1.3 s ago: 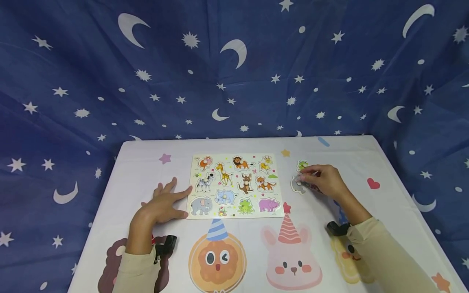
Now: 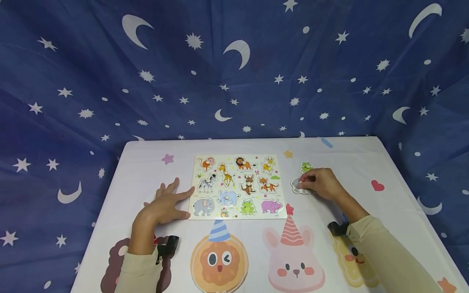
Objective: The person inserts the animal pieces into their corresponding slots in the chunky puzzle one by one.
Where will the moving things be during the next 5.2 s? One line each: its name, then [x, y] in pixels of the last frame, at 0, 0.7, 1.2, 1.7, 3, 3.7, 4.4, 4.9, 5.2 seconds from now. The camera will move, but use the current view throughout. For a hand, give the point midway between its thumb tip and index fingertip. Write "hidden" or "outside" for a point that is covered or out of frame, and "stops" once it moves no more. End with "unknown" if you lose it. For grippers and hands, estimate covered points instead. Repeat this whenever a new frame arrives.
gray elephant puzzle piece: [300, 186] [296, 186] [265, 187] [230, 195] [202, 208] stops
right hand: [299, 185] [294, 184] [264, 187] [229, 194] [200, 207] [199, 207] [216, 198] [263, 173] [285, 165]

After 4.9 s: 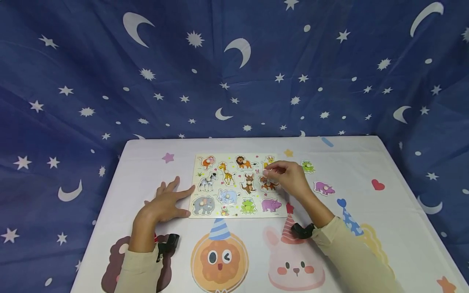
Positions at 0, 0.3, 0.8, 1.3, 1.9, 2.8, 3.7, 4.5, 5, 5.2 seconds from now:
green frog puzzle piece: [308, 167] [308, 167] [308, 167] [307, 166] [307, 169] [277, 178] [251, 200] [248, 205] stops
right hand: [264, 172] [286, 164] [301, 162] [304, 166] [307, 168] [277, 178] [249, 200] [244, 205] stops

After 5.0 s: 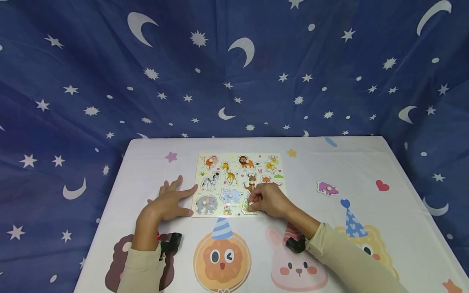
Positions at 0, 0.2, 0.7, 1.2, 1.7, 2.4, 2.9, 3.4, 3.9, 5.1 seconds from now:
purple hippo puzzle piece: [328, 189] [328, 189] [328, 189] [328, 189] [327, 188] [327, 188] [326, 187] [314, 189] [289, 195] [274, 204]
right hand: [248, 207] [247, 207] [248, 207] [258, 199] [298, 183] [323, 184] [325, 188] [313, 189] [287, 196] [270, 206]

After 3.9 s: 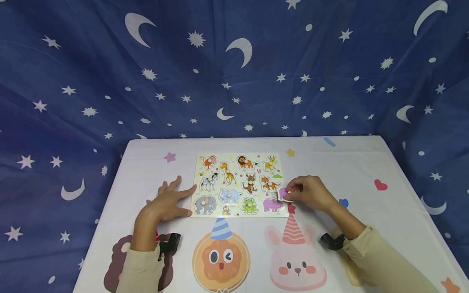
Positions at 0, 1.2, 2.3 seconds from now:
purple hippo puzzle piece: [287, 195] [272, 204] [273, 205]
right hand: [285, 196] [269, 205] [269, 207]

